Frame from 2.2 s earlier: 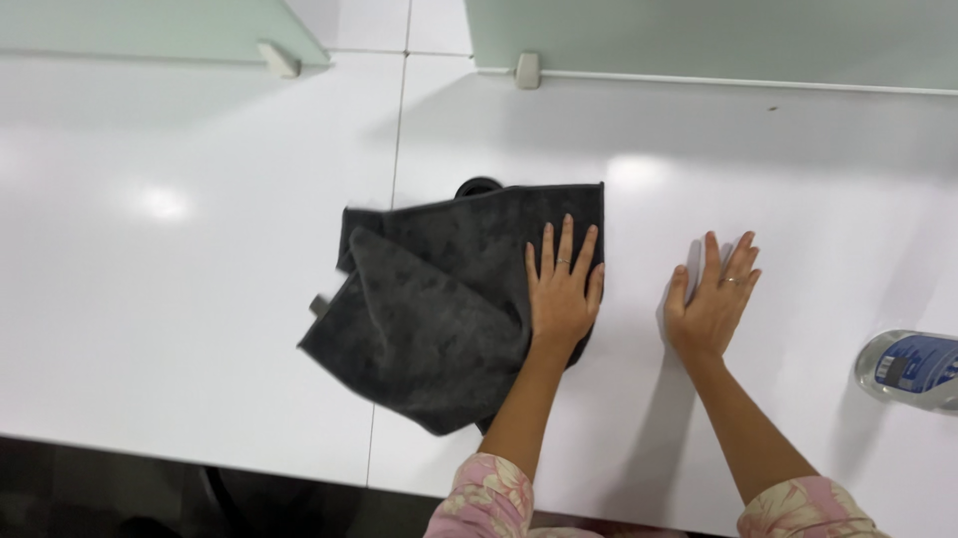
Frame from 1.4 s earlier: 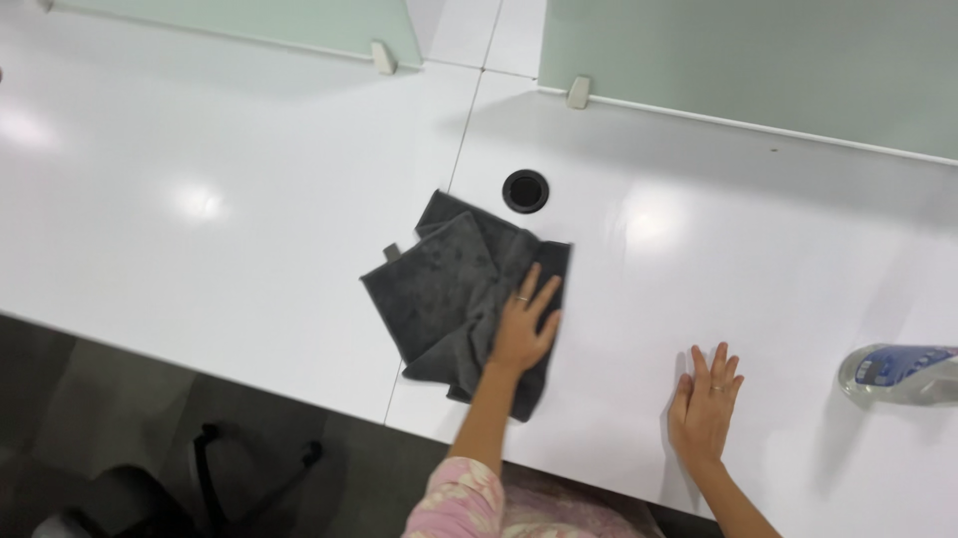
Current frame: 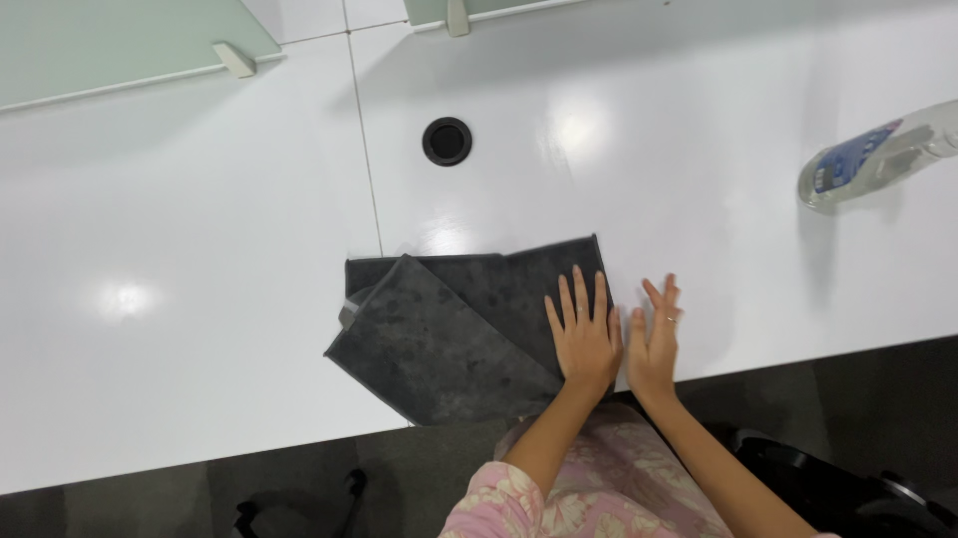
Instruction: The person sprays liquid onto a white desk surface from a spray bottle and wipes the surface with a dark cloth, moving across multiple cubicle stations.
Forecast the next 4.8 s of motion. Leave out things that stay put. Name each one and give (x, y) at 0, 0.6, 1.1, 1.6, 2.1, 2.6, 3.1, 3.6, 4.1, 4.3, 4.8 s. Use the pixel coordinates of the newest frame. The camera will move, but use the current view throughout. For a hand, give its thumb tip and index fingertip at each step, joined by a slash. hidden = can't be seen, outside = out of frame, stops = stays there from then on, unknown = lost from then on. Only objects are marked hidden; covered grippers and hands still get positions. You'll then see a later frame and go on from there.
dark gray cloth: (472, 332) (476, 341) (486, 338) (483, 349) (487, 346) (490, 334) (492, 313) (467, 216) (452, 150) (451, 137) (442, 120)
left hand: (616, 309)/(598, 272) (409, 334)/(373, 318) (395, 422)/(370, 403) (407, 378)/(380, 357) (450, 329)/(409, 305) (449, 300)/(405, 279) (441, 242)/(396, 222) (404, 138)/(371, 120) (389, 68)/(352, 55) (385, 46)/(349, 32) (400, 32)/outside
right hand: (637, 309)/(643, 281) (535, 378)/(540, 311) (534, 389)/(544, 314) (532, 396)/(544, 320) (520, 358)/(556, 287) (513, 335)/(547, 246) (505, 274)/(549, 183) (475, 174)/(534, 92) (455, 95)/(505, 12) (456, 88)/(496, 10) (448, 81)/(478, 6)

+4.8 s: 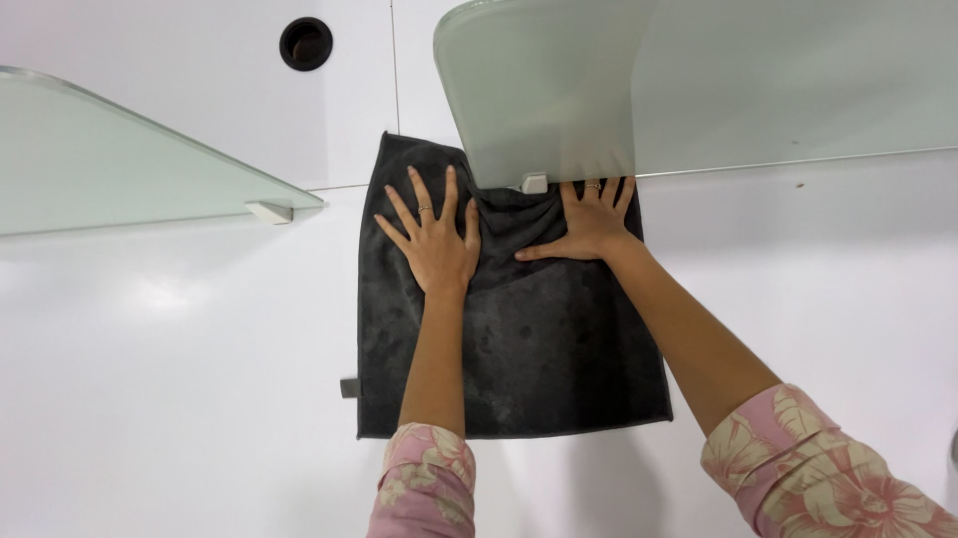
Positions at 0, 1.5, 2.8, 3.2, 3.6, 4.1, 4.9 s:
dark gray cloth: (509, 306) (497, 286) (512, 475) outside outside outside outside
left hand: (474, 205)/(452, 168) (501, 187)/(465, 153) (506, 397)/(468, 367) (503, 485)/(466, 454) outside/(467, 512) outside outside/(578, 492)
right hand: (522, 263)/(567, 165) (513, 225)/(551, 159) (535, 422)/(579, 363) (536, 508)/(580, 450) outside/(587, 512) outside outside

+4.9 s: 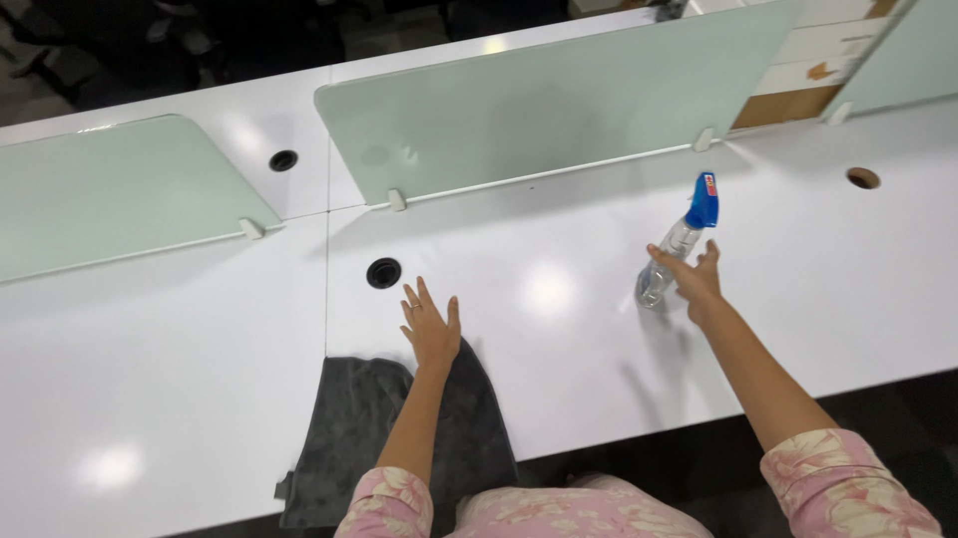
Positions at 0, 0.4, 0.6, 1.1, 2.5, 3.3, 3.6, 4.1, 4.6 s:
dark gray cloth: (397, 436) (397, 436) (397, 436) (404, 421) (393, 359) (390, 306) (400, 307) (409, 276) (409, 240)
clear spray bottle with blue nozzle: (677, 247) (671, 242) (675, 249) (660, 273) (557, 304) (551, 284) (551, 281) (542, 265) (518, 250)
left hand: (456, 300)/(418, 279) (455, 295)/(418, 275) (453, 290)/(414, 270) (448, 352)/(412, 339) (462, 331)/(441, 305) (451, 284)/(444, 261) (487, 305)/(480, 282) (480, 255)/(472, 236) (465, 217)/(459, 200)
right hand: (650, 252)/(714, 244) (657, 220)/(686, 196) (660, 225)/(682, 190) (637, 242)/(648, 223) (519, 286)/(528, 275) (528, 273)/(532, 260) (528, 270)/(533, 256) (519, 257)/(522, 243) (492, 246)/(487, 236)

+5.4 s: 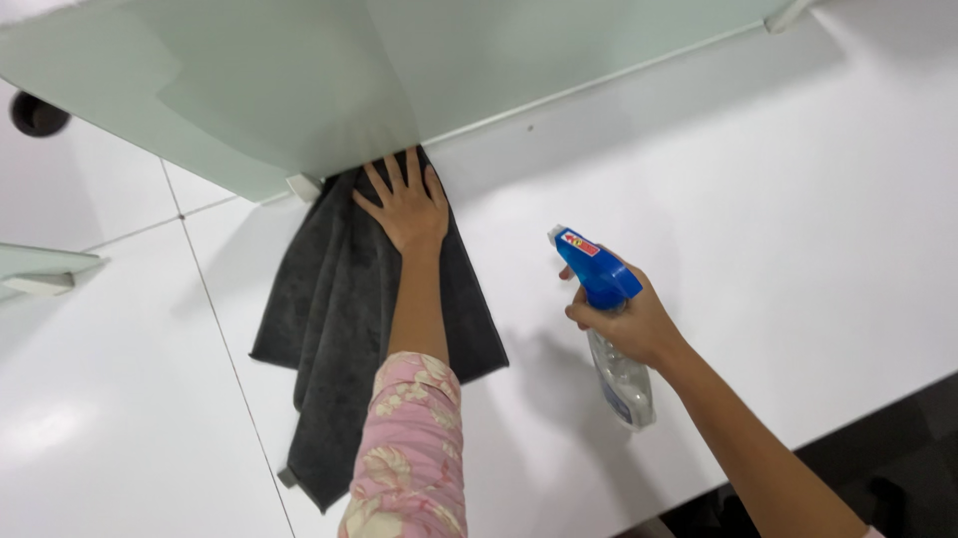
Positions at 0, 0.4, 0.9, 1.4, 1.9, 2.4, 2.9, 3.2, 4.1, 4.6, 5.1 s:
dark gray cloth: (367, 314) (374, 328) (395, 414) (412, 524) outside outside (377, 469) (374, 461) (376, 458) (382, 468) (388, 470)
clear spray bottle with blue nozzle: (612, 332) (628, 357) (631, 415) (623, 489) (627, 511) (666, 508) (637, 453) (611, 380) (647, 403) (698, 511) (727, 532)
left hand: (430, 170)/(407, 141) (453, 230)/(434, 201) (486, 331)/(469, 300) (500, 417)/(479, 386) (503, 465)/(484, 434) (468, 419)/(453, 384) (463, 361)/(425, 317) (464, 358)/(426, 311) (458, 344)/(426, 308) (455, 342)/(423, 305) (450, 336)/(422, 301)
right hand: (569, 311)/(565, 282) (586, 342)/(583, 312) (589, 404)/(584, 371) (577, 484)/(572, 451) (574, 510)/(574, 479) (613, 493)/(613, 461) (591, 432)/(588, 404) (565, 349)/(564, 327) (601, 369)/(605, 365) (641, 469)/(644, 464) (674, 481)/(677, 479)

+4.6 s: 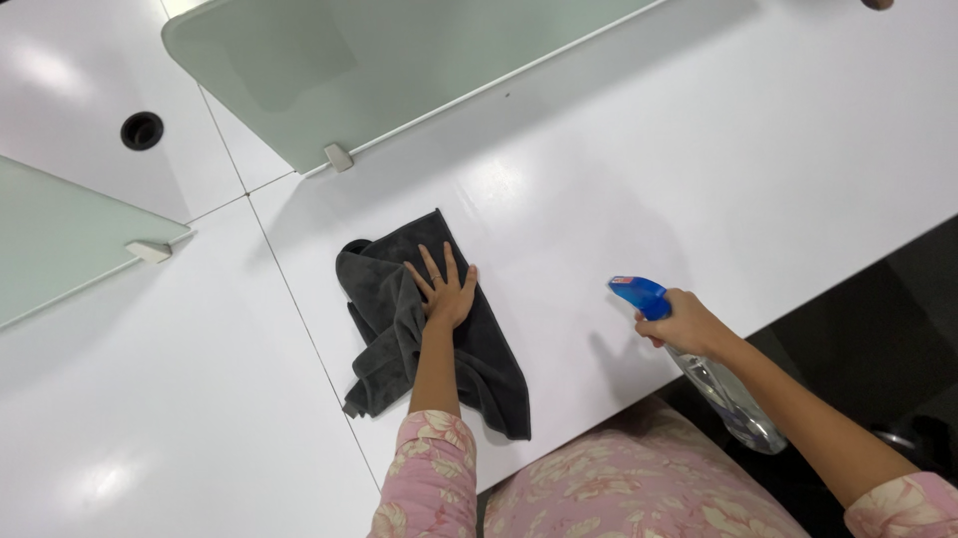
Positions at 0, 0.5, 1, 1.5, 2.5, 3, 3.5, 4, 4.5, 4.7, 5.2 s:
dark gray cloth: (427, 326) (432, 328) (434, 308) (454, 307) (454, 307) (454, 307) (454, 307) (440, 307) (422, 294) (456, 280) (507, 217)
clear spray bottle with blue nozzle: (698, 363) (720, 370) (709, 249) (723, 211) (780, 234) (830, 130) (839, 140) (806, 150) stops
left hand: (476, 268)/(446, 246) (471, 264)/(445, 242) (465, 251)/(449, 247) (474, 245)/(454, 245) (478, 235)/(457, 238) (492, 228)/(463, 232) (498, 252)/(470, 257) (485, 292)/(459, 277) (462, 290)/(447, 274) (511, 257)/(498, 241) (567, 212)/(554, 198)
right hand: (640, 328)/(644, 328) (668, 328)/(671, 328) (677, 209)/(672, 198) (695, 169)/(692, 166) (758, 188)/(754, 181) (861, 84)/(881, 50) (864, 117)/(903, 78) (793, 216)/(836, 214) (645, 234)/(648, 220) (586, 222)/(583, 221) (565, 177)/(559, 163)

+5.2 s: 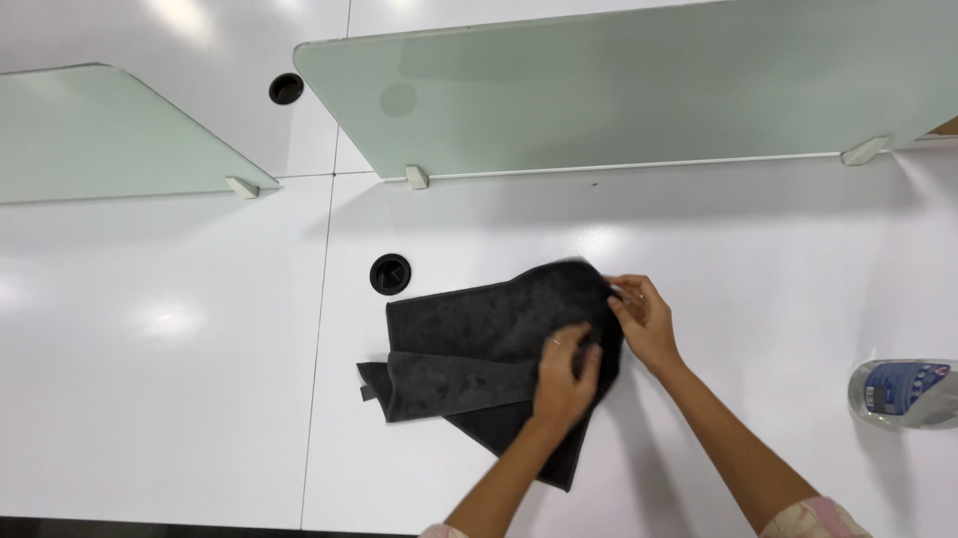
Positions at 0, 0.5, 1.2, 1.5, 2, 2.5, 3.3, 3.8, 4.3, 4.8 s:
dark gray cloth: (497, 363) (493, 313) (497, 229) (506, 197) (542, 160) (564, 174) (531, 185) (527, 181) (559, 166) (560, 165)
left hand: (591, 347)/(585, 324) (585, 292)/(581, 269) (517, 210)/(506, 180) (556, 186)/(546, 156) (629, 158)/(616, 126) (668, 200)/(656, 164) (532, 169)/(520, 138) (536, 171)/(518, 142) (640, 196)/(630, 161) (638, 195)/(632, 158)
right hand: (611, 299)/(612, 281) (719, 230)/(723, 221) (730, 183)/(748, 164) (725, 181)/(744, 159) (713, 175)/(736, 156) (715, 175)/(736, 157) (716, 178)/(738, 158) (713, 178)/(734, 159) (702, 178)/(723, 157) (678, 204)/(654, 186)

